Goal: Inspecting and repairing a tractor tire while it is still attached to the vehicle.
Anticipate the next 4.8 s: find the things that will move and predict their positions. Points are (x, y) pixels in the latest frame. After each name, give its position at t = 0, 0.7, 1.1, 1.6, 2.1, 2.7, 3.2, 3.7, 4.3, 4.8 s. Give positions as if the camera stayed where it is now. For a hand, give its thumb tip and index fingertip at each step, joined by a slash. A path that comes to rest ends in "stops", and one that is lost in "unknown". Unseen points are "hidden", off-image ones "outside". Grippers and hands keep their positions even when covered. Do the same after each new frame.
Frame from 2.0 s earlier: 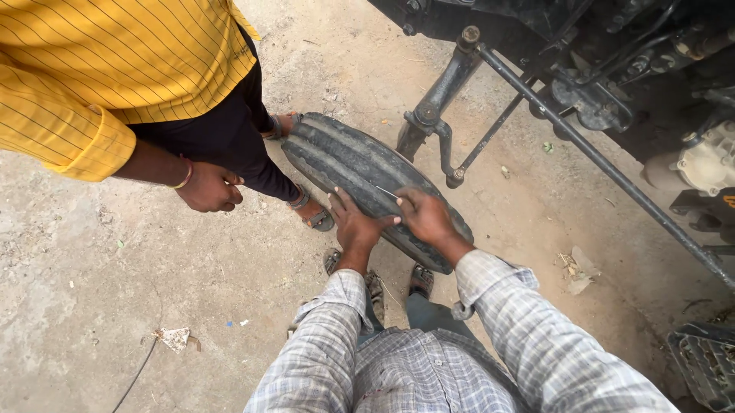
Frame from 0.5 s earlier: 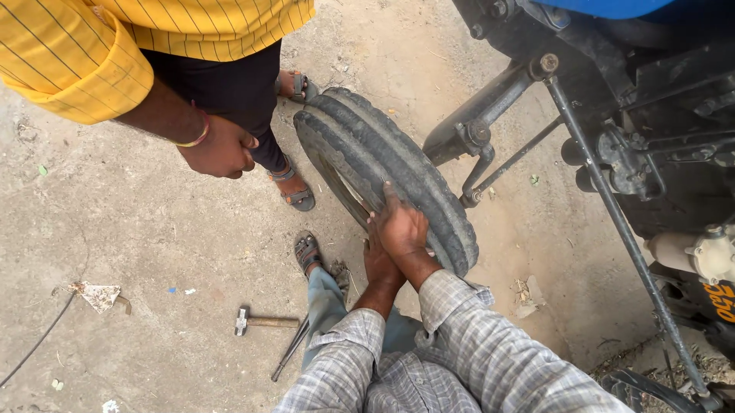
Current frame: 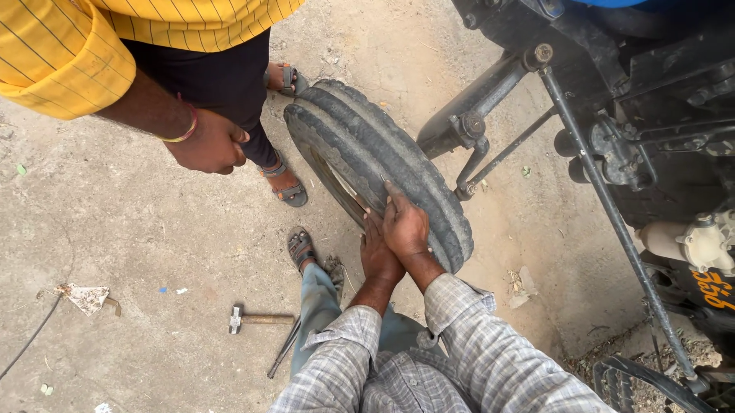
worn black tractor tire: (377, 172) (371, 176) (374, 183) (369, 182) (376, 182) (373, 181) (371, 181) (373, 186) (384, 197) (388, 187)
thin metal pick: hidden hidden hidden hidden hidden hidden hidden (427, 178) (483, 307) (472, 321)
left hand: (416, 242)/(373, 209) (427, 253)/(365, 215) (426, 251)/(362, 215) (427, 249)/(362, 214) (417, 245)/(361, 210) (420, 242)/(359, 208) (423, 239)/(359, 207) (417, 237)/(353, 206) (377, 207)/(336, 203) (374, 195)/(330, 187)
right hand: (391, 201)/(389, 183) (399, 179)/(387, 178) (400, 180)/(385, 176) (384, 188)/(378, 187) (388, 193)/(376, 177) (386, 183)/(374, 172) (383, 184)/(376, 174) (432, 190)/(427, 179) (485, 315)/(484, 310) (478, 330)/(474, 327)

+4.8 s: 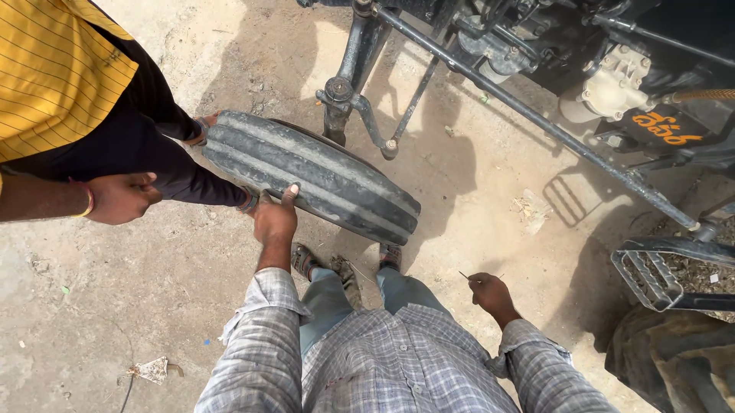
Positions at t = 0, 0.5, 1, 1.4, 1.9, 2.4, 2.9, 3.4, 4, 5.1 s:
worn black tractor tire: (312, 176) (322, 178) (326, 183) (322, 179) (326, 177) (320, 176) (324, 176) (318, 179) (318, 173) (318, 167)
left hand: (296, 187)/(261, 193) (328, 197)/(284, 200) (310, 193)/(269, 197) (328, 197)/(271, 180) (325, 199)/(281, 169) (338, 210)/(282, 184) (343, 213)/(290, 187) (310, 204)/(263, 185) (322, 196)/(282, 196) (314, 183)/(286, 192)

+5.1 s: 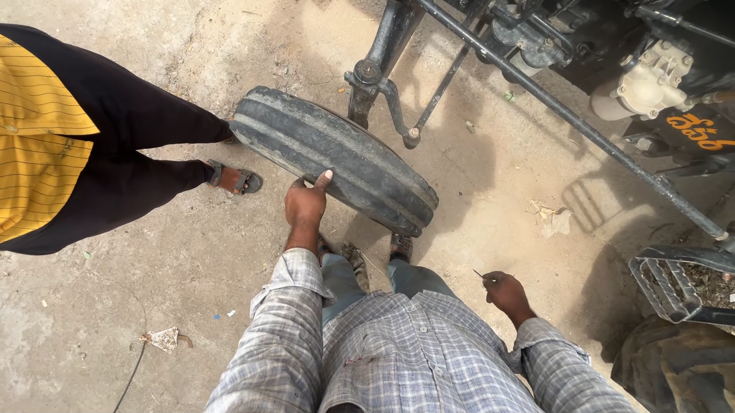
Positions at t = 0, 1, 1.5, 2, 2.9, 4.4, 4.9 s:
worn black tractor tire: (334, 159) (335, 163) (333, 161) (336, 162) (353, 166) (325, 130) (334, 124)
left hand: (330, 174)/(302, 182) (302, 162)/(280, 175) (349, 189)/(301, 157) (306, 168)/(260, 165) (247, 254)/(225, 249) (294, 158)/(267, 105) unknown
right hand: (485, 282)/(485, 280) (484, 287)/(483, 284) (482, 289)/(486, 285) (481, 286)/(480, 281) (463, 282)/(465, 283) (294, 254)/(296, 245) (294, 203)/(300, 197)

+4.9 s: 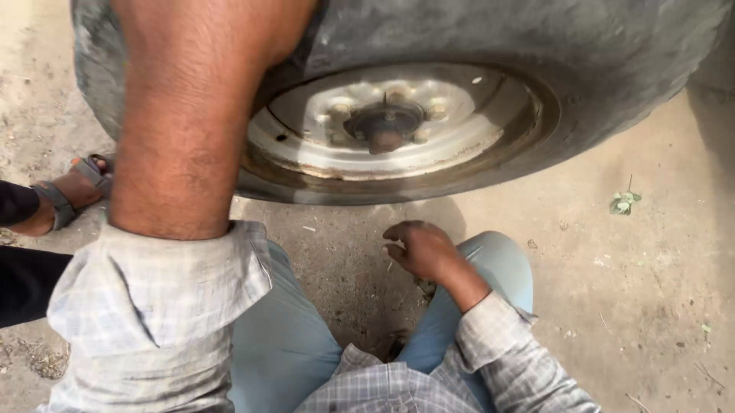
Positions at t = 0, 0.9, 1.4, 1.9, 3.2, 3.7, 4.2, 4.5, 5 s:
worn black tractor tire: (383, 79) (374, 98) (352, 76) (361, 62) (344, 99) (326, 79) (354, 70) (364, 61) (413, 57)
dirty grey-brown rag: (426, 288) (426, 288) (426, 288) (426, 288) (426, 288) (537, 253) outside (593, 194) (341, 161)
right hand: (389, 245)/(388, 233) (387, 212)/(380, 194) (388, 199)/(383, 181) (388, 202)/(375, 189) (629, 273)/(632, 264) (522, 252)/(519, 250) outside (576, 186)/(567, 168) (363, 145)/(356, 125)

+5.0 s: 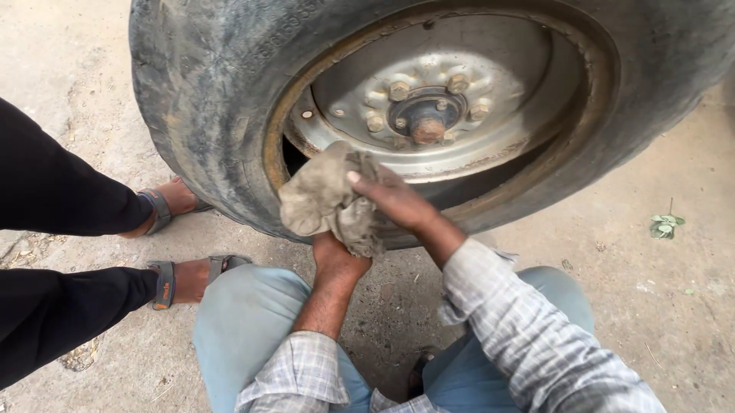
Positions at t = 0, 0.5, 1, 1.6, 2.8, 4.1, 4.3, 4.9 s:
worn black tractor tire: (408, 109) (416, 116) (423, 117) (426, 125) (414, 126) (395, 135) (395, 134) (401, 136)
dirty grey-brown rag: (331, 201) (343, 217) (350, 214) (401, 224) hidden (316, 218) (380, 226) (381, 226)
left hand: (367, 229)/(353, 214) (378, 262)/(363, 236) (374, 264)/(362, 232) (371, 259)/(359, 231) (361, 252)/(352, 225) (364, 264)/(357, 235) stops
right hand: (352, 185)/(348, 168) (301, 198)/(298, 186) (350, 230)/(336, 224) (419, 223)/(410, 215) (350, 219)/(346, 232) (331, 226)/(312, 219) (396, 232)/(369, 233) (394, 238)/(383, 238)

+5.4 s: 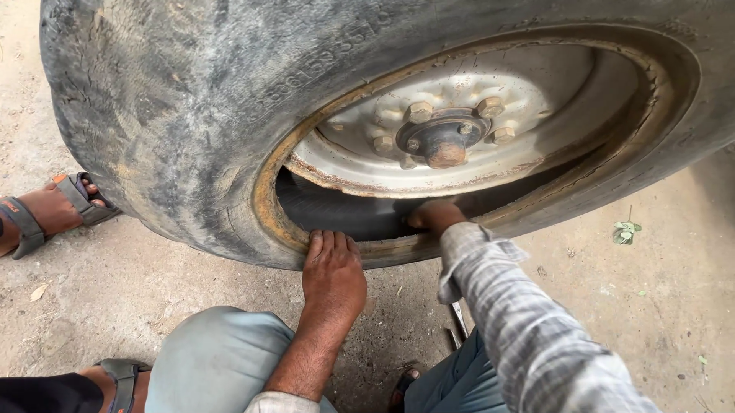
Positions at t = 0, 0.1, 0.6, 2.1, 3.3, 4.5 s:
dirty grey-brown rag: hidden hidden hidden (404, 203) (389, 214) (358, 222)
left hand: (348, 267)/(342, 243) (348, 262)/(343, 243) (335, 241)/(327, 215) (308, 240)/(292, 221) (312, 247)/(297, 220) (316, 256)/(302, 230)
right hand: (421, 222)/(431, 221) (406, 228)/(415, 224) (331, 233)/(336, 238) (390, 209)/(398, 199) (401, 217)/(399, 206) (357, 231)/(352, 224)

